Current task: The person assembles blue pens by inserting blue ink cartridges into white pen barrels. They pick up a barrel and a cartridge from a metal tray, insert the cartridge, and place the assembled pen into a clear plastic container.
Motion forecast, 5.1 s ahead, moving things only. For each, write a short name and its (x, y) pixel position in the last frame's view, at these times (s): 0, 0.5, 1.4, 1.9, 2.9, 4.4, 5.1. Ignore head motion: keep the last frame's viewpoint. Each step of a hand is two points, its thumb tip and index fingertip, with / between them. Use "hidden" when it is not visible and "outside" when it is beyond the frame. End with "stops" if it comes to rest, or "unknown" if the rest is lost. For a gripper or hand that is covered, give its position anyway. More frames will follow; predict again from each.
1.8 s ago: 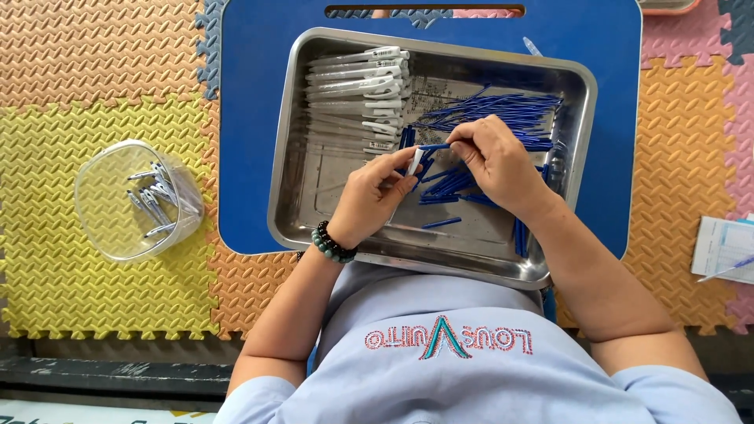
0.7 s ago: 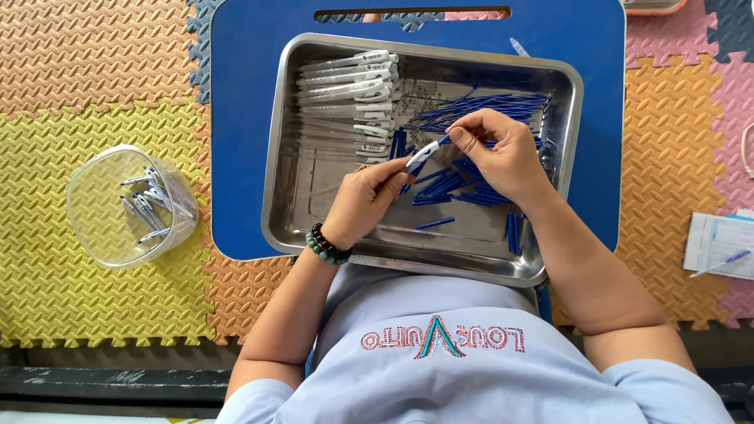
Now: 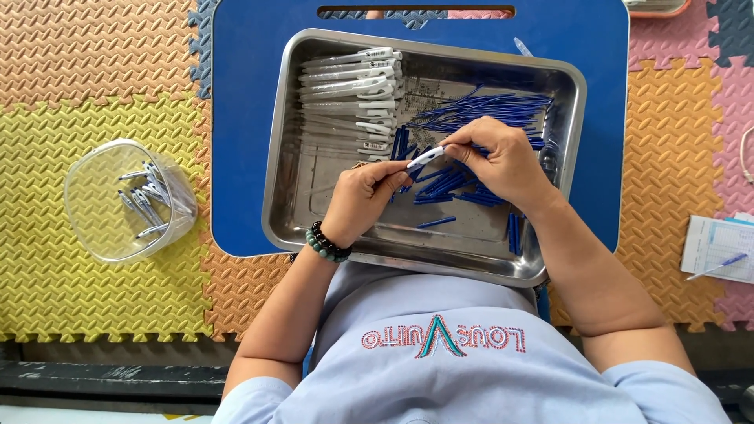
white pen barrel: (410, 167) (75, 114) hidden hidden hidden hidden hidden
white pen barrel: hidden (353, 180) (353, 180) (352, 182) (399, 196) (395, 187) (395, 192)
left hand: (403, 172)/(410, 162) (103, 149)/(88, 128) (241, 246)/(238, 247) (339, 193)/(337, 179) (397, 204)/(403, 188) (397, 198)/(398, 184) (395, 203)/(395, 186)
right hand: (446, 143)/(442, 143) (444, 147)/(439, 140) (432, 155)/(432, 150) (374, 154)/(386, 156) (406, 148)/(409, 138) (375, 155)/(356, 113) (486, 97)/(474, 92)

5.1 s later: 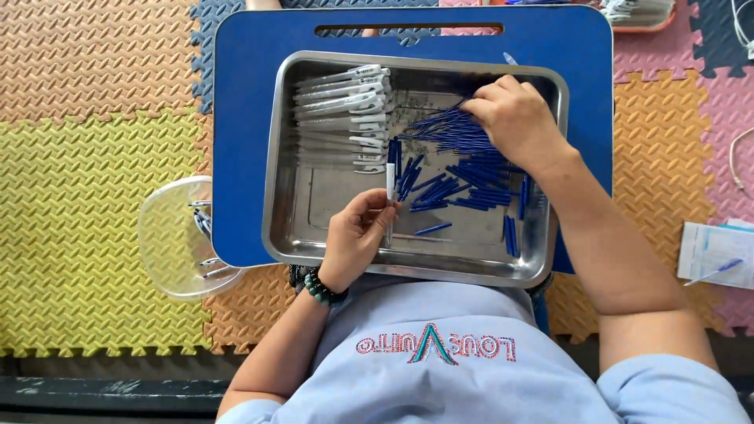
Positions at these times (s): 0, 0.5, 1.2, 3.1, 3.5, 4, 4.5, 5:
white pen barrel: (390, 203) (391, 204) (401, 207) (377, 196) (373, 198) (373, 195) (382, 199) (384, 198)
thin blue ink cartridge: hidden (445, 132) (427, 153) hidden hidden hidden hidden hidden
short blue pen tube: hidden hidden hidden hidden (392, 138) (391, 157) (404, 159) (406, 162)
left hand: (391, 213)/(390, 197) (391, 212)/(394, 191) (396, 217)/(403, 195) (380, 203)/(357, 160) (369, 202)/(356, 166) (375, 204)/(369, 171) (381, 207)/(385, 180) (381, 207)/(386, 186)
right hand: (477, 111)/(466, 106) (472, 125)/(470, 125) (437, 135)/(430, 116) outside (394, 142)/(390, 132) (399, 153)/(395, 151) (411, 144)/(409, 136) (406, 150)/(402, 150)

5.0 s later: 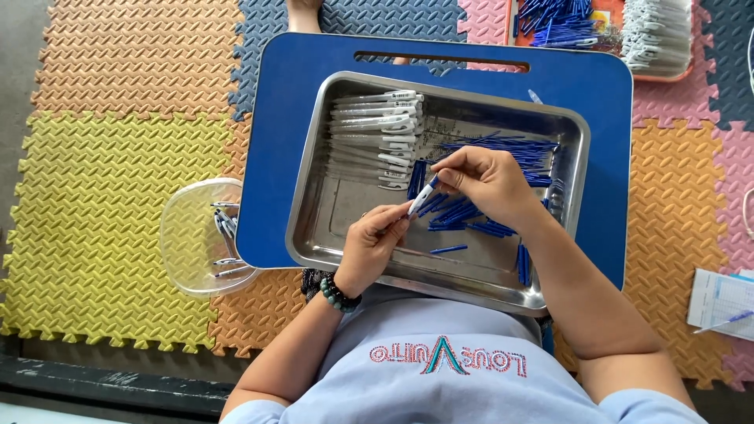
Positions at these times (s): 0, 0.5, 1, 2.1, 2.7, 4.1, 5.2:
white pen barrel: hidden hidden hidden (372, 183) (370, 185) (410, 218) (407, 217)
left hand: (406, 221)/(412, 201) (407, 223)/(414, 206) (409, 224)/(416, 209) (213, 222)/(207, 210) (364, 177)/(370, 167) (408, 230)/(412, 213) (408, 226)/(411, 210)
right hand: (438, 168)/(433, 168) (433, 182)/(428, 180) (433, 185)/(428, 186) (457, 173)/(456, 165) (454, 174)/(449, 169) (494, 166)/(494, 154) (471, 176)/(465, 177)

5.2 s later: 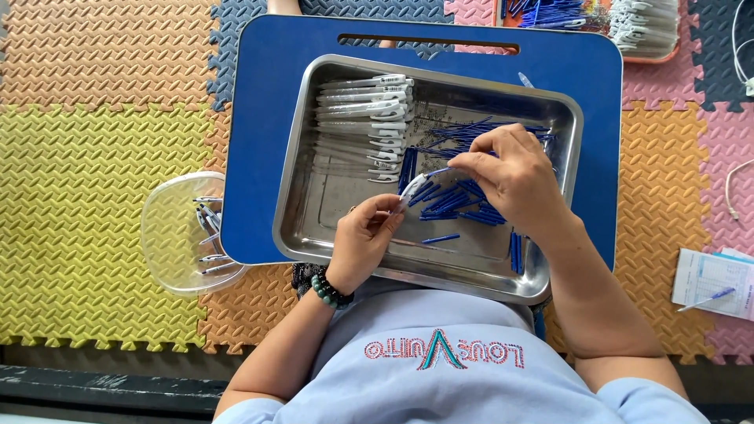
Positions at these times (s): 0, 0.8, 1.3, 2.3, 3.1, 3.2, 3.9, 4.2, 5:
white pen barrel: (397, 207) (391, 202) (393, 201) (399, 204) (401, 204) (400, 204) (167, 207) hidden hidden
short blue pen tube: hidden hidden (420, 193) (429, 169) hidden hidden hidden hidden hidden
left hand: (398, 216)/(402, 200) (393, 210)/(394, 196) (395, 210)/(394, 197) (398, 216)/(398, 203) (399, 218)/(398, 208) (401, 219)/(398, 207) (174, 217)/(165, 213) (250, 169)/(244, 154) (365, 176)/(370, 168)
right hand: (462, 163)/(456, 164) (416, 182)/(425, 182) (424, 188)/(430, 184) (437, 160)/(432, 149) (424, 172)/(417, 167) (425, 175)/(419, 172) (462, 171)/(468, 168) (451, 171)/(457, 169) (444, 152)/(445, 142)

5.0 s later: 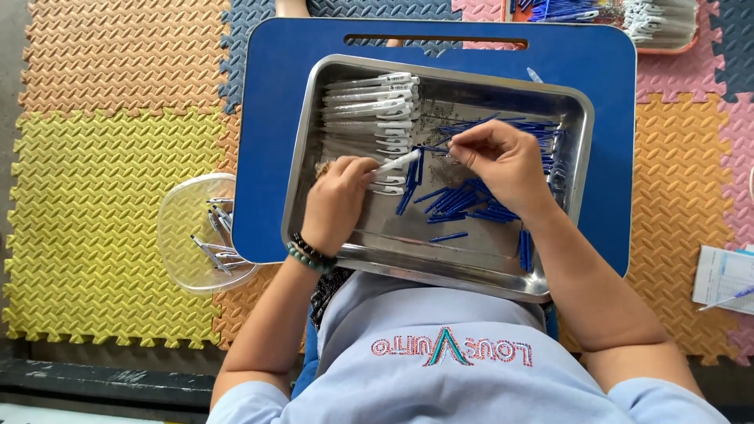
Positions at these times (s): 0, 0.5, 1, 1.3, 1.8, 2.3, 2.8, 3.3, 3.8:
white pen barrel: (379, 168) (407, 192) (381, 189) (387, 187) (389, 189) (393, 191) (389, 189) (394, 192) (398, 194)
thin blue ink cartridge: hidden hidden hidden (454, 150) (443, 150) (426, 163) hidden hidden hidden
left hand: (372, 175)/(377, 167) (392, 201)/(403, 187) (371, 199)/(384, 184) (376, 198)/(389, 184) (379, 196)/(391, 184) (386, 197)/(398, 186) (381, 197)/(392, 184) (386, 198)/(398, 186) (390, 201)/(399, 189)
right hand: (451, 150)/(451, 140) (439, 162)/(443, 150) (453, 150)/(456, 145) (450, 151)/(453, 146) (448, 147)/(443, 147) (441, 161)/(430, 135) (422, 173)/(424, 168) (438, 158)/(434, 155) (443, 149)/(440, 147)

